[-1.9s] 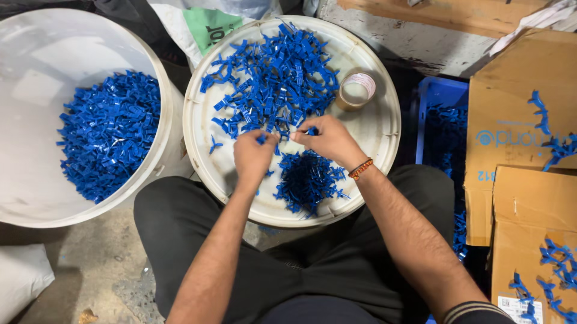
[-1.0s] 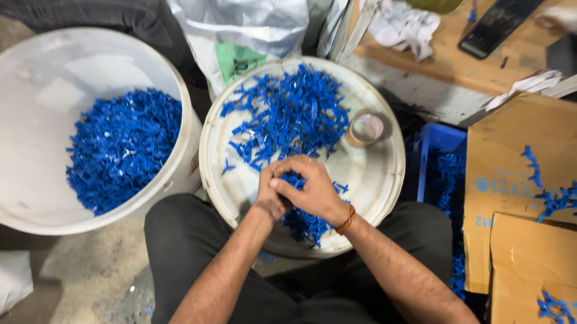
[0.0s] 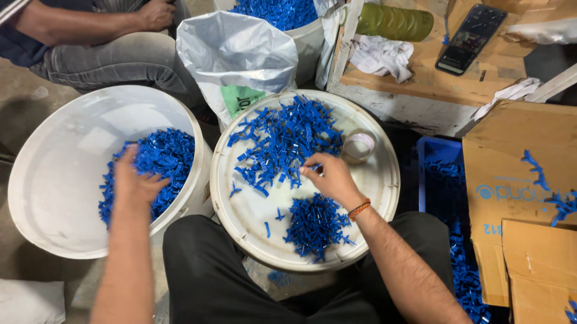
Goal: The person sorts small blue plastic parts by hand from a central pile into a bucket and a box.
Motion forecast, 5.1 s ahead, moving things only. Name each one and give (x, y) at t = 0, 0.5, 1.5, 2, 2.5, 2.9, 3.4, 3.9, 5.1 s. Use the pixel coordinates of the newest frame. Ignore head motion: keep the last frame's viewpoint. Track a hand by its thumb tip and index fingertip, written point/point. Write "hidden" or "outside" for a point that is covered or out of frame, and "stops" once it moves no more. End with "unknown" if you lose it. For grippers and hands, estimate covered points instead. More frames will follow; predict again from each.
small bunch of blue plastic clips: hidden hidden (294, 168) (301, 161) (299, 165) (301, 170) hidden hidden (310, 173)
left hand: (133, 148)/(134, 165) (282, 197)/(268, 169) (283, 178)/(280, 171) (289, 182)/(288, 176) (291, 178)/(292, 180) (295, 189)/(295, 190) (310, 219)/(308, 212) (279, 196)/(274, 179) (267, 164)/(262, 156)
right hand: (300, 170)/(306, 167) (296, 189)/(285, 166) (298, 171)/(298, 161) (304, 163)/(303, 155) (298, 165)/(299, 160) (299, 169)/(295, 166) (295, 171)/(297, 172) (294, 190)/(291, 178) (304, 156)/(300, 157)

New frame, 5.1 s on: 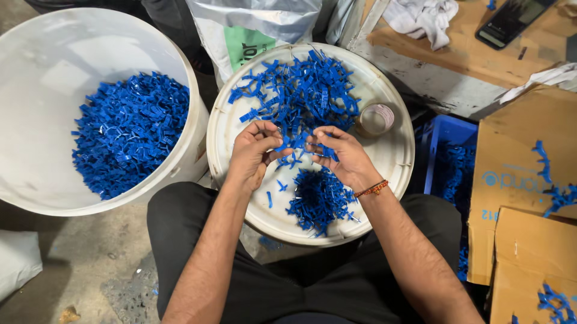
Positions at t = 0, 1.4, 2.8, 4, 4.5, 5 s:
small bunch of blue plastic clips: (326, 151) (339, 162) outside hidden hidden hidden
left hand: (280, 138)/(274, 128) (290, 114)/(295, 126) (293, 91)/(297, 97) (296, 90)/(294, 100) (317, 138)/(313, 148) (312, 157)/(309, 164)
right hand: (322, 132)/(317, 133) (330, 140)/(327, 144) outside (310, 105)/(310, 101) (313, 166)/(314, 167) (341, 175)/(341, 186)

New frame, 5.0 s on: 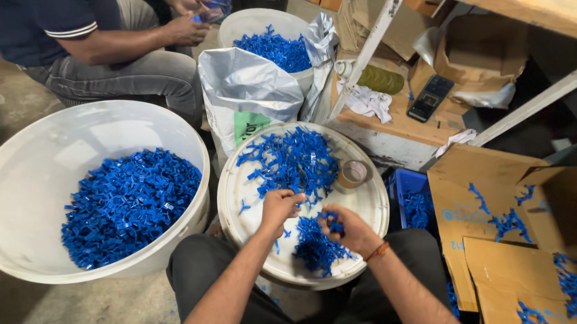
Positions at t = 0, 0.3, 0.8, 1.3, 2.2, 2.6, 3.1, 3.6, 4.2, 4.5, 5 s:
handful of blue plastic clips: (334, 224) (330, 216) (313, 210) (335, 199) (313, 219) (304, 222) (312, 220) (319, 212) (312, 210) (307, 214) (308, 212)
left hand: (303, 196)/(301, 202) (308, 214)/(311, 220) (304, 222)/(306, 231) (298, 220)/(294, 210) (292, 204)/(287, 201) (288, 202)/(278, 187) (281, 205)/(274, 192) (272, 219)/(264, 216) (267, 209)/(265, 208) (287, 216)/(275, 216) (292, 219)/(287, 222)
right hand: (325, 208)/(326, 218) (321, 199)/(314, 200) (304, 208)/(302, 207) (335, 177)/(333, 188) (306, 201)/(299, 205) (295, 208)/(290, 213) (301, 228)/(301, 231) (307, 217)/(306, 217) (304, 211)/(307, 209) (296, 216)/(307, 215) (294, 209)/(295, 218)

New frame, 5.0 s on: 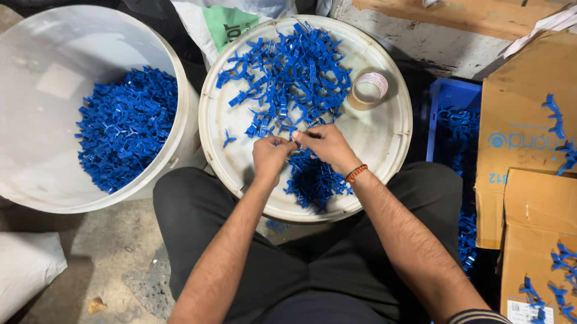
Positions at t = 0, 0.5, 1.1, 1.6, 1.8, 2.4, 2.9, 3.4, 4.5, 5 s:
handful of blue plastic clips: (314, 137) (314, 143) (315, 125) (318, 133) (327, 133) (313, 135) (341, 126) (330, 135) (283, 151) hidden
left hand: (295, 146)/(289, 147) (296, 137)/(289, 144) (313, 153)/(307, 163) (294, 133)/(286, 140) (269, 132)/(265, 131) (309, 144)/(305, 139) (312, 156)/(299, 152) (306, 138)/(303, 135) (279, 132)/(290, 136) (67, 81)/(105, 87)
right hand: (295, 135)/(299, 144) (302, 124)/(306, 131) (305, 127)/(304, 130) (309, 118)/(309, 122) (314, 114)/(312, 118) (305, 122)/(305, 126) (347, 94)/(340, 108) (321, 114)/(323, 119) (324, 105)/(321, 108) (316, 138)/(321, 131)

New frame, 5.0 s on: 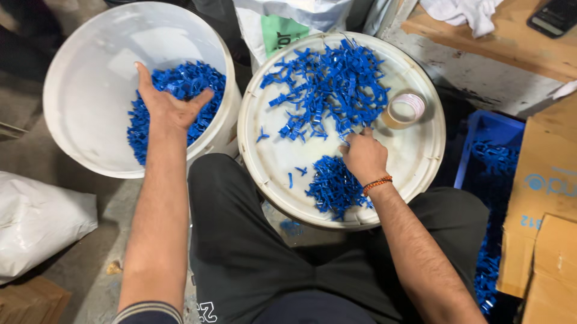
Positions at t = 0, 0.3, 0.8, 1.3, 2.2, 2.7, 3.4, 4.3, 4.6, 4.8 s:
handful of blue plastic clips: hidden hidden (307, 135) (305, 137) (303, 144) (301, 148) (306, 157) stops
left hand: (139, 67)/(165, 77) (262, 107)/(269, 105) (302, 122)/(308, 128) (304, 125)/(305, 133) (302, 136)/(302, 137) (320, 146)/(315, 145) (311, 136)/(313, 144) (331, 156)/(328, 169) (314, 137)/(318, 146) (315, 136)/(315, 143)
right hand: (342, 150)/(347, 144) (341, 148)/(344, 146) (318, 146)/(313, 146) (319, 150)/(316, 147) (337, 147)/(339, 138) (333, 151)/(332, 138) (330, 142)/(333, 137) (332, 142)/(341, 145) (353, 139)/(361, 135) (353, 138)/(359, 127)

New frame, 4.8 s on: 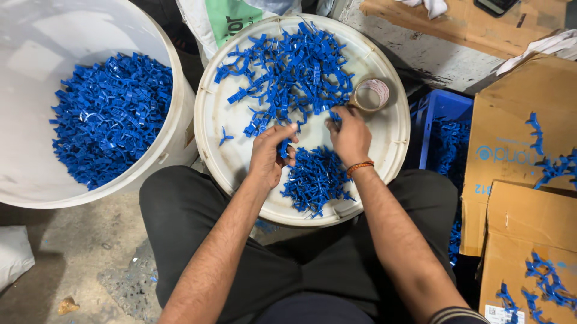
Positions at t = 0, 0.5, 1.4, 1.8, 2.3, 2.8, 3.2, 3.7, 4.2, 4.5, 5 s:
handful of blue plastic clips: (284, 148) (283, 151) (283, 142) (284, 141) (280, 144) (279, 136) (265, 127) (291, 153) (292, 149) (288, 154) (280, 142)
left hand: (290, 127)/(290, 134) (292, 130)/(292, 132) (300, 138)/(301, 141) (303, 141)/(300, 143) (299, 143)/(295, 143) (285, 121)/(284, 131) (281, 118)/(278, 122) (298, 134)/(302, 137) (307, 147)/(302, 154) (298, 136)/(297, 147) (300, 138)/(294, 138)
right hand: (328, 123)/(333, 111) (332, 128)/(332, 123) (310, 128)/(310, 128) (338, 115)/(333, 120) (307, 144)/(310, 136) (299, 149)/(296, 154) (305, 155)/(304, 162) (304, 149)/(300, 155) (315, 137)/(322, 135) (319, 133)/(325, 127) (296, 156)/(306, 150)

